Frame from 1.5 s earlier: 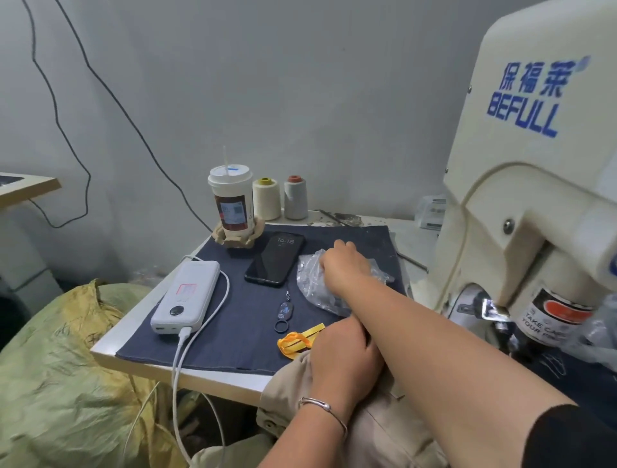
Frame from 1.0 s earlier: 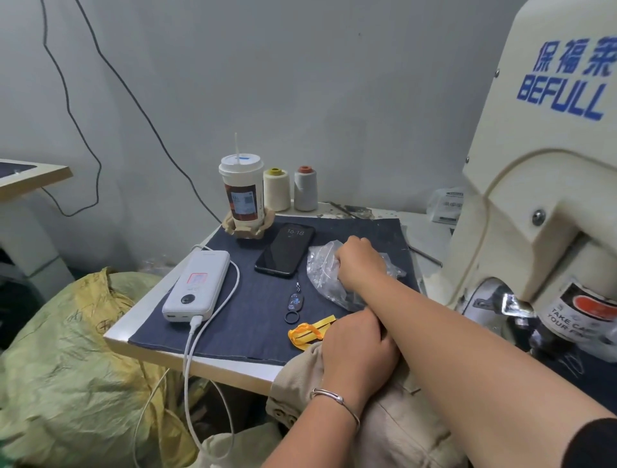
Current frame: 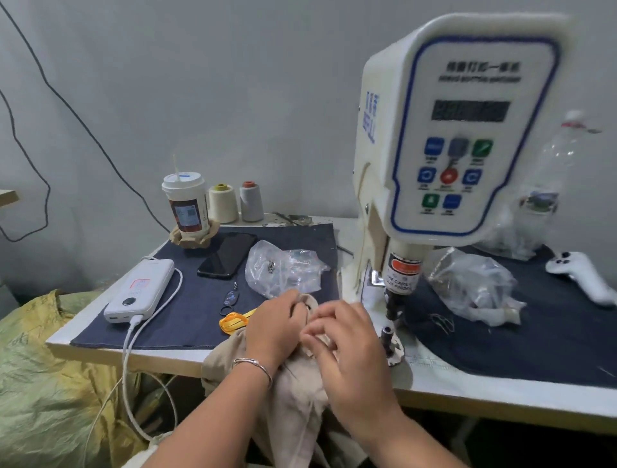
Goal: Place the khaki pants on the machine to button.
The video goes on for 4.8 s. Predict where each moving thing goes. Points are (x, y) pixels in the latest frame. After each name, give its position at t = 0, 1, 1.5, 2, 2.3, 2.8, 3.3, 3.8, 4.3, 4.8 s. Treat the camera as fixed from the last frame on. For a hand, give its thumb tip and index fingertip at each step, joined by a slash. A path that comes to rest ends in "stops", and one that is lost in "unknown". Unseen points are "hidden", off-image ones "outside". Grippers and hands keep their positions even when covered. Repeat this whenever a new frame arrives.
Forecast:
khaki shorts with orange cord and tag: (289, 400) (304, 392) (307, 398) outside outside outside (424, 443) (402, 425) stops
small metal rivet back: hidden (390, 325) (398, 335) (398, 335) (398, 335) (398, 335) hidden hidden hidden hidden
left hand: (296, 302)/(295, 313) (295, 297)/(293, 314) (301, 300)/(296, 312) (373, 399)/(384, 415) (441, 424)/(448, 437) (435, 432)/(442, 424) (377, 343)/(364, 351) (357, 329)/(348, 336) (361, 334)/(353, 341) (356, 331)/(352, 341)
right hand: (305, 333)/(307, 336) (388, 323)/(399, 325) (438, 328)/(435, 328) (405, 423)/(382, 415) (519, 460)/(496, 440) (567, 396)/(546, 401) (434, 339)/(441, 347) (422, 343)/(428, 347) (424, 338)/(426, 346) (423, 335)/(421, 343)

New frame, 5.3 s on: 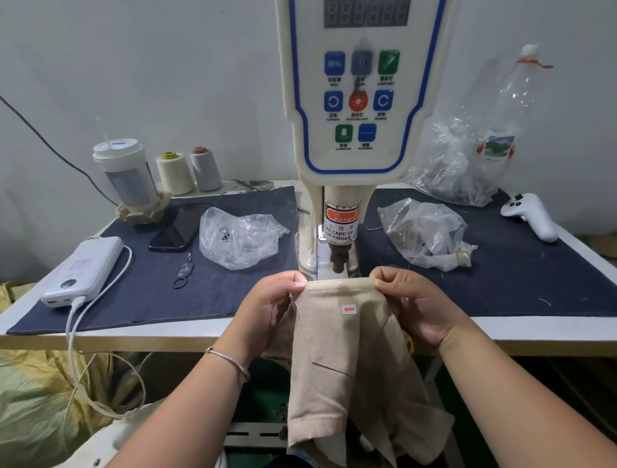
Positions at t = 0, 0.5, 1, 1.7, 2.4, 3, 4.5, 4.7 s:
khaki shorts with orange cord and tag: (352, 370) (353, 370) (353, 370) (353, 371) (355, 450) outside outside outside
left hand: (303, 287)/(297, 300) (306, 288)/(303, 301) (307, 290)/(303, 301) (308, 292)/(305, 303) (328, 344)/(313, 365) (329, 425)/(315, 424) (423, 418)/(389, 433) (364, 342)/(331, 354)
right hand: (370, 286)/(375, 292) (370, 287)/(373, 294) (374, 289)/(376, 295) (373, 290)/(377, 295) (377, 357)/(380, 358) outside/(375, 342) (331, 270)/(345, 276) (344, 275)/(327, 280)

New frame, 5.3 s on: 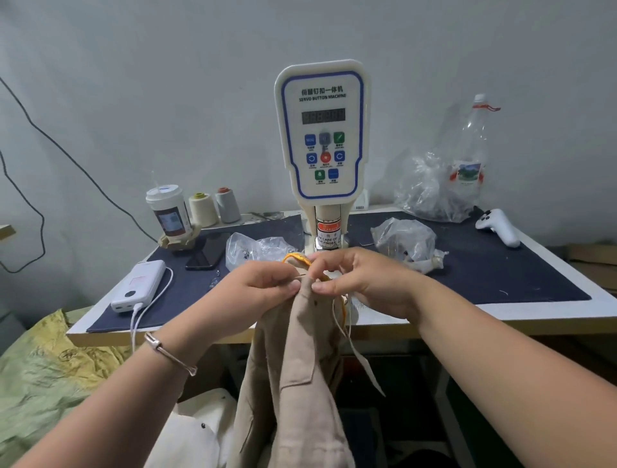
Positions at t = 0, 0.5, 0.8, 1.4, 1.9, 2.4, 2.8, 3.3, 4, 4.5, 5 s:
khaki shorts with orange cord and tag: (294, 371) (279, 348) (277, 339) (293, 339) (276, 335) (229, 332) (254, 349) (259, 350) (255, 356) stops
small metal rivet cap: hidden hidden hidden hidden hidden hidden hidden (405, 249) (335, 269) (331, 274) (330, 269)
left hand: (299, 283)/(297, 297) (267, 281)/(254, 295) (275, 273)/(263, 286) (288, 278)/(278, 294) (273, 269)/(270, 284) (223, 239)/(224, 254) (281, 274)/(278, 286) (279, 274)/(276, 286) stops
right hand: (312, 292)/(310, 287) (384, 264)/(386, 274) (422, 257)/(407, 256) (402, 258)/(406, 264) (403, 257)/(402, 262) (409, 252)/(407, 254) (406, 259)/(410, 260) (408, 247)/(406, 251) (336, 272)/(334, 269) (334, 274)/(334, 268) (345, 272)/(342, 260)

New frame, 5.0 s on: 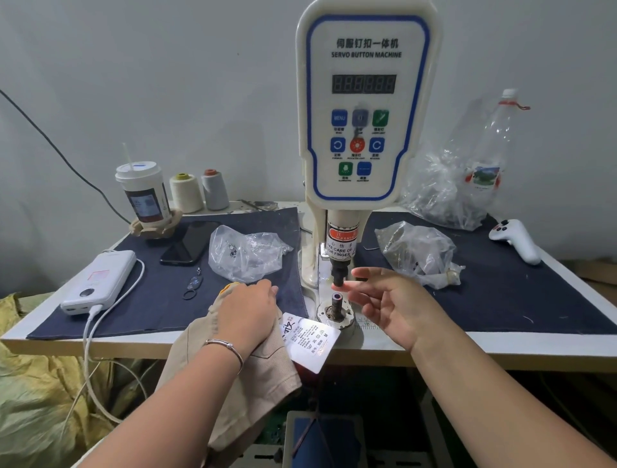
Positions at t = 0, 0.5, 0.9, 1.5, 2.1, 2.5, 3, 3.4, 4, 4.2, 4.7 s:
khaki shorts with orange cord and tag: (236, 379) (248, 376) (259, 366) (255, 361) (255, 366) (250, 368) (241, 373) (241, 373) (241, 377) (242, 376) (237, 376)
small metal rivet back: hidden hidden hidden hidden hidden (231, 267) (418, 309) (410, 314) (404, 307) (404, 303) (340, 292)
left hand: (271, 279)/(263, 293) (265, 295)/(264, 294) (263, 284)/(266, 291) (260, 286)/(264, 294) (263, 283)/(265, 293) (263, 288)/(267, 295) (265, 288)/(258, 305) stops
right hand: (357, 290)/(354, 273) (251, 263)/(239, 258) (244, 250)/(237, 247) (243, 249)/(235, 247) (243, 238)/(238, 232) (232, 266)/(231, 268) (417, 306)/(419, 313) (410, 310)/(411, 317) (400, 302)/(403, 305) (403, 297)/(401, 302) (340, 294)/(343, 294)

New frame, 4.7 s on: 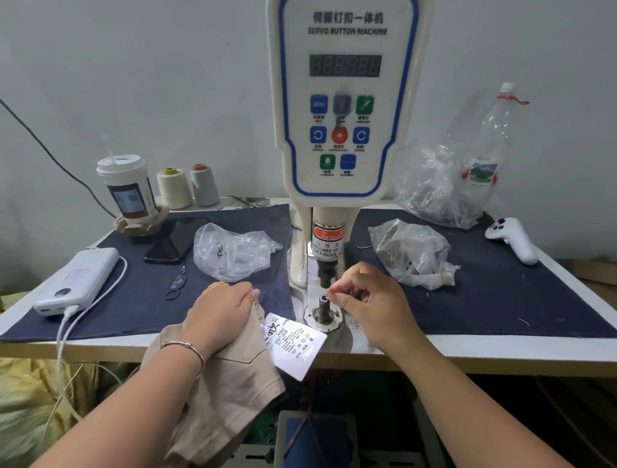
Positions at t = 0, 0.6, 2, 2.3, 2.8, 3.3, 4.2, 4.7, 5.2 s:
khaki shorts with orange cord and tag: (220, 381) (220, 383) outside (355, 447) (332, 384) (327, 380) (328, 388) stops
small metal rivet back: (328, 293) (325, 294) hidden (328, 310) hidden hidden hidden hidden hidden
left hand: (251, 286)/(242, 305) (251, 285)/(242, 305) (320, 367)/(286, 387) (313, 357)/(300, 371) (304, 298)/(295, 313) (297, 305)/(292, 312) (298, 310)/(294, 319) stops
right hand: (327, 296)/(331, 296) (324, 293)/(330, 294) (390, 358)/(391, 363) (372, 345)/(378, 355) (350, 301)/(348, 305) (350, 306)/(348, 310) (356, 308)/(353, 311) stops

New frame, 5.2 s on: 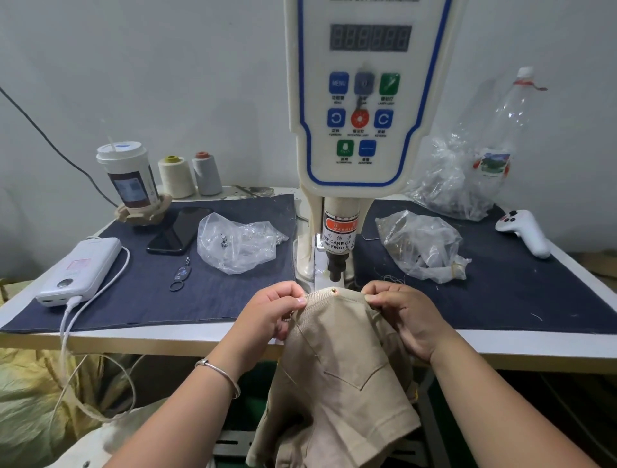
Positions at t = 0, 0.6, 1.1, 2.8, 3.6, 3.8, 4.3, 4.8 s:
khaki shorts with orange cord and tag: (337, 381) outside outside hidden outside outside hidden hidden
small metal rivet cap: (335, 290) (352, 345) (352, 392) hidden hidden hidden hidden hidden
left hand: (306, 304)/(302, 310) (306, 355)/(304, 354) outside/(331, 447) unknown
right hand: (366, 302)/(364, 305) (408, 345)/(404, 350) (475, 442)/(459, 441) outside outside outside (533, 355)/(525, 346) outside

